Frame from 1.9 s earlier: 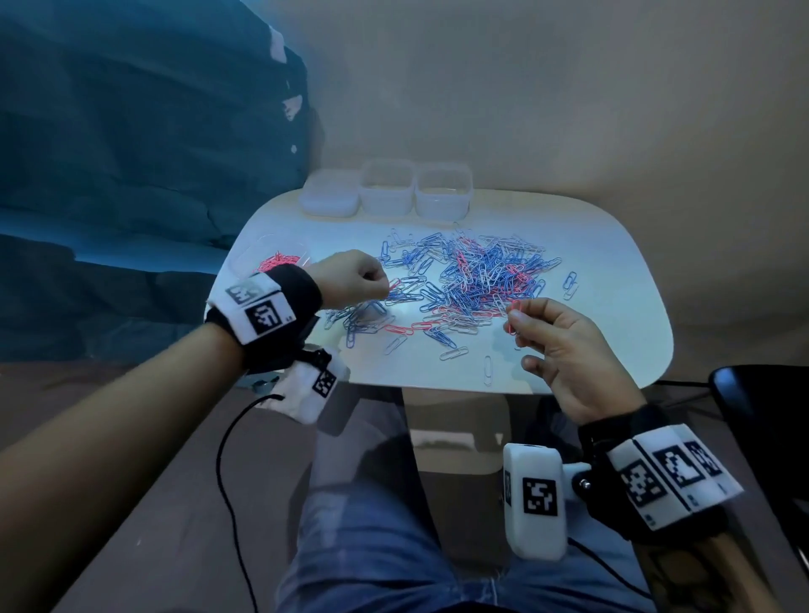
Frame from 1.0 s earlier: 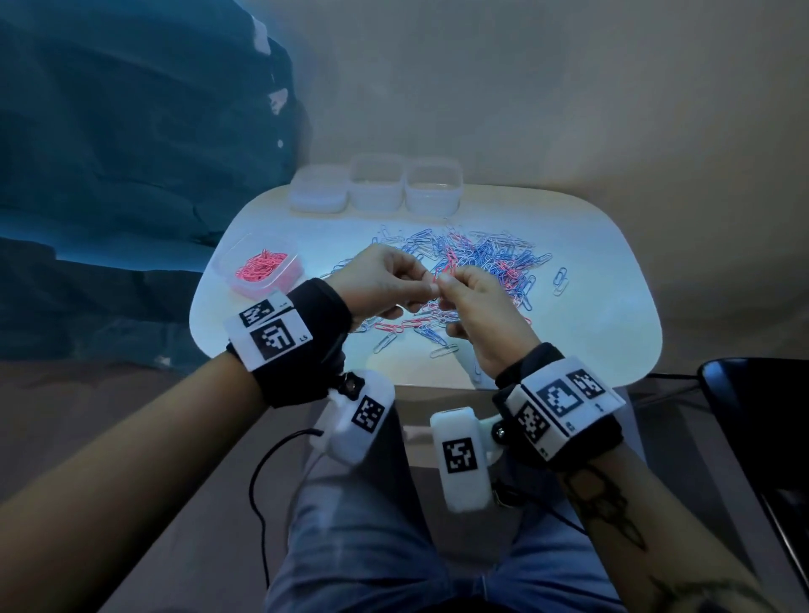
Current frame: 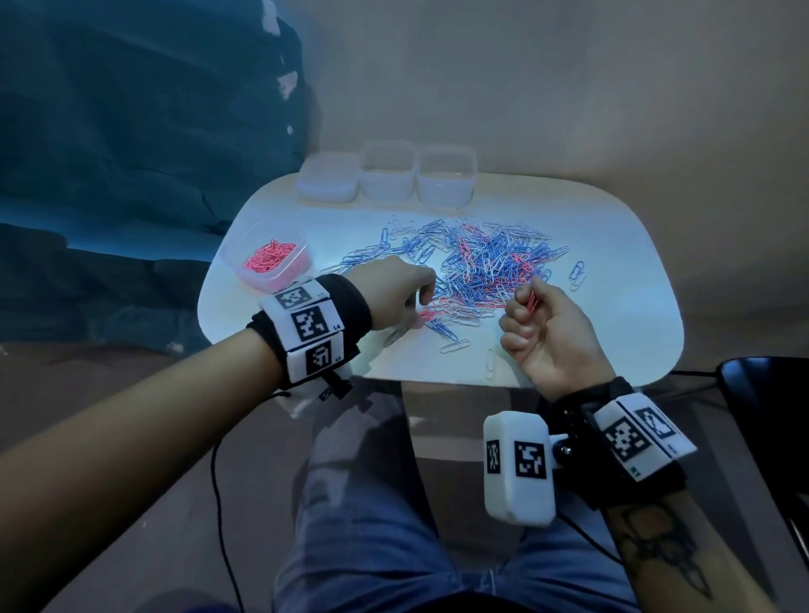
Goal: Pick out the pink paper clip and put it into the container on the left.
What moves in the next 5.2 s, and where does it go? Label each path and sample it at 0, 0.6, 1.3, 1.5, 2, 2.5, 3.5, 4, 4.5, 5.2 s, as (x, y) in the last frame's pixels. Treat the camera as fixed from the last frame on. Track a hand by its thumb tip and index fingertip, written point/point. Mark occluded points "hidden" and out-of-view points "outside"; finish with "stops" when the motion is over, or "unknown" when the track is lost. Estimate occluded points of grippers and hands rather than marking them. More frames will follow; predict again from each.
bunch of pink paper clips: (531, 298) (527, 314) (627, 314) (618, 307) (619, 306) (623, 313) (621, 319) (629, 320) (637, 320) (545, 285)
pile of mixed blue, white and pink paper clips: (470, 265) (470, 265) (510, 262) (499, 259) (507, 251) (466, 241) stops
left hand: (423, 314)/(423, 301) (431, 278)/(429, 281) (488, 294)/(478, 245) (467, 294)/(448, 237) (498, 299)/(474, 245) (529, 269)/(502, 263) (529, 273)/(508, 263) (519, 243)/(508, 260) (526, 263)/(520, 270) (556, 279)/(540, 275)
right hand: (529, 277)/(526, 296) (531, 283)/(509, 286) (638, 288)/(619, 284) (630, 281)/(610, 279) (633, 280)/(610, 279) (637, 287)/(612, 284) (634, 291)/(609, 291) (643, 292)/(618, 292) (652, 292)/(626, 291) (537, 264)/(530, 255)

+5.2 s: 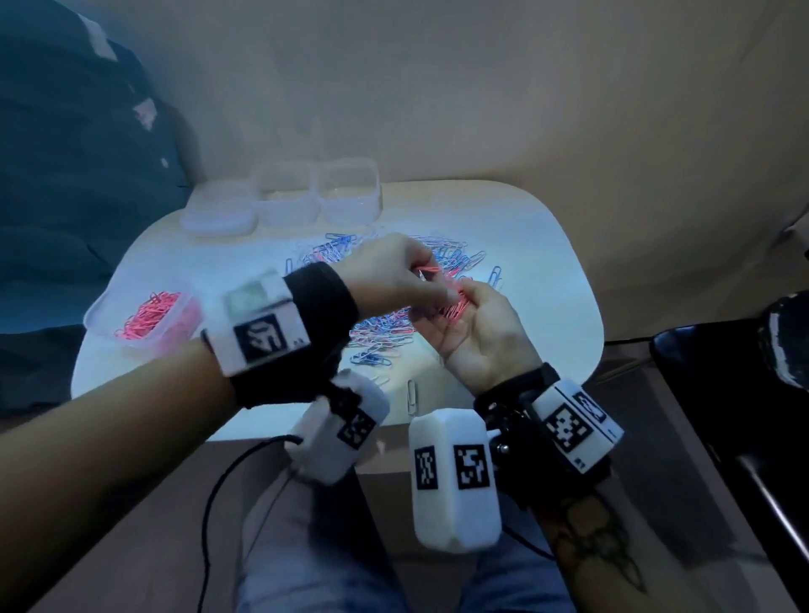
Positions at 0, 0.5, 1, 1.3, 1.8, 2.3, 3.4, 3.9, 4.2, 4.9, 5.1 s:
bunch of pink paper clips: (455, 303) (457, 314) (458, 307) (451, 311) (446, 309) (423, 309) (476, 301) (454, 307) (452, 310) (451, 316) (443, 318)
left hand: (462, 298)/(444, 297) (463, 265)/(460, 283) (437, 319)/(430, 323) (435, 336)/(419, 335) (421, 310)/(396, 324) (152, 289)/(144, 305) (291, 256)/(313, 251) (321, 265)/(330, 245) (329, 264)/(327, 251) (302, 264)/(296, 265) (283, 276)/(290, 267)
right hand: (445, 280)/(433, 275) (457, 269)/(431, 270) (478, 278)/(451, 275) (469, 283)/(447, 275) (465, 280)/(441, 274) (441, 281)/(417, 278) (496, 274)/(463, 264) (474, 278)/(443, 275) (471, 281)/(443, 277) (469, 286)/(437, 282) (460, 288)/(430, 287)

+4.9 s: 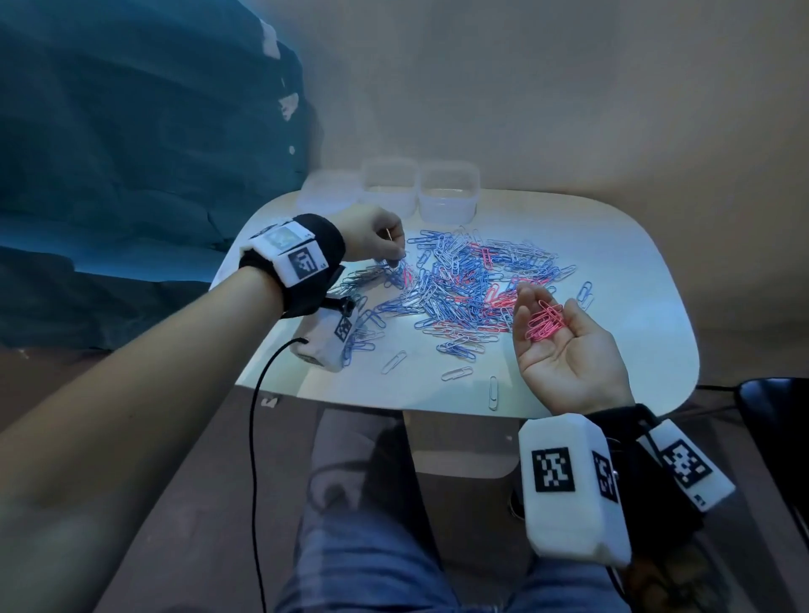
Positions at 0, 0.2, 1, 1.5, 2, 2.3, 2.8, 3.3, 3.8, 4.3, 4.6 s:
bunch of pink paper clips: (545, 321) (536, 322) (532, 321) (529, 322) (492, 325) (540, 326) (577, 219) hidden hidden hidden (526, 191)
left hand: (400, 254)/(397, 254) (380, 263)/(387, 256) (397, 286)/(405, 281) (394, 272)/(395, 265) (499, 310)/(490, 304) (498, 253)/(469, 248) (463, 235)/(458, 231) (433, 245)/(466, 255) (438, 215)/(450, 221) (437, 223)/(451, 227) (438, 231)/(456, 233)
right hand: (565, 295)/(539, 287) (555, 296)/(531, 290) (553, 293)/(527, 289) (550, 293)/(525, 291) (503, 292)/(488, 296) (549, 298)/(537, 296) (550, 221)/(542, 231) (488, 247)/(476, 240) (471, 249)/(475, 240) (487, 241)/(489, 239) (480, 221)/(508, 211)

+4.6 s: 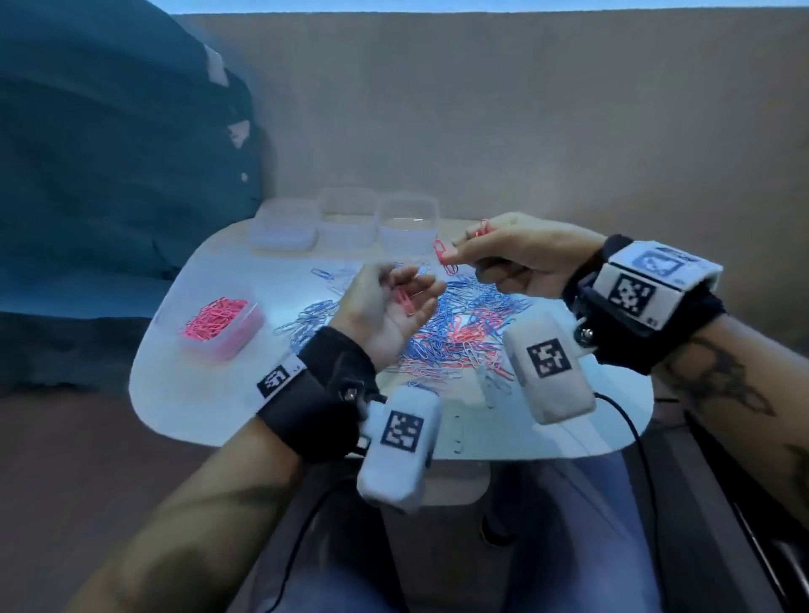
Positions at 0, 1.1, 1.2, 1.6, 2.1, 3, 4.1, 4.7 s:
clear container of pink paper clips: (215, 321) (215, 321) (215, 321) (272, 302) (400, 300) (246, 308) stops
bunch of pink paper clips: (482, 230) hidden hidden (272, 298) (403, 296) hidden hidden hidden
bunch of pink paper clips: hidden hidden hidden hidden hidden hidden (425, 306) (403, 366)
left hand: (397, 266)/(415, 270) (191, 264)/(190, 272) (192, 302)/(166, 291) (210, 291)/(208, 318) (345, 283)/(335, 312) (268, 245)/(233, 242) (392, 281)/(462, 277) (421, 336)/(433, 300)
right hand: (438, 258)/(465, 250) (334, 259)/(351, 300) (332, 247)/(348, 289) (246, 250)/(243, 264) (422, 226)/(404, 223) (473, 343)/(461, 318) (424, 328)/(418, 324) (514, 313)/(499, 302)

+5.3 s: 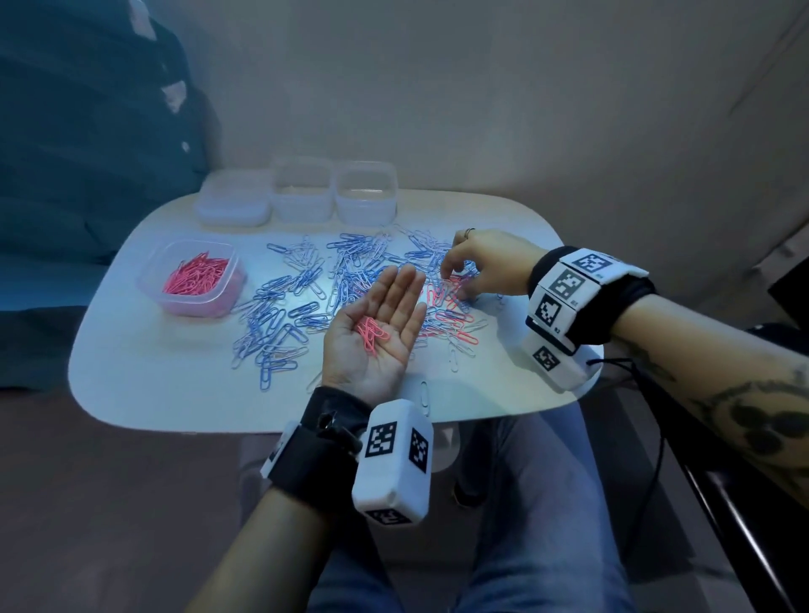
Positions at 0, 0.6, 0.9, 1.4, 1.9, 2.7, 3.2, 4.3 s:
left hand: (392, 298)/(405, 270) (374, 300)/(402, 271) (376, 300)/(404, 272) (377, 299)/(407, 271) (357, 289)/(400, 277) (365, 292)/(407, 274) (366, 287)/(407, 277) (387, 293)/(411, 274)
right hand: (456, 290)/(441, 271) (451, 302)/(455, 296) (451, 300)/(450, 286) (459, 297)/(453, 294) (379, 301)/(375, 299) (467, 287)/(468, 280) (407, 300)/(417, 286) (423, 278)/(422, 275)

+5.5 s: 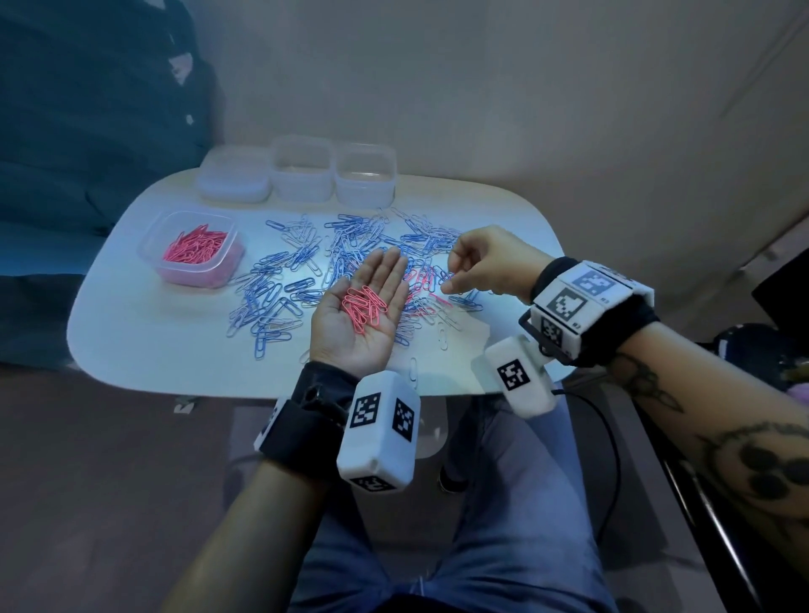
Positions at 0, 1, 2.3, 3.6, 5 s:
bunch of pink paper clips: (363, 307) (358, 313) (377, 308) (345, 307) (384, 298)
left hand: (361, 270)/(390, 258) (348, 277)/(388, 256) (367, 274)/(405, 255) (338, 275)/(371, 251) (370, 271)/(404, 247)
right hand: (438, 291)/(454, 275) (449, 296)/(453, 300) (425, 251)/(437, 246) (430, 281)/(421, 278) (399, 249)/(404, 244)

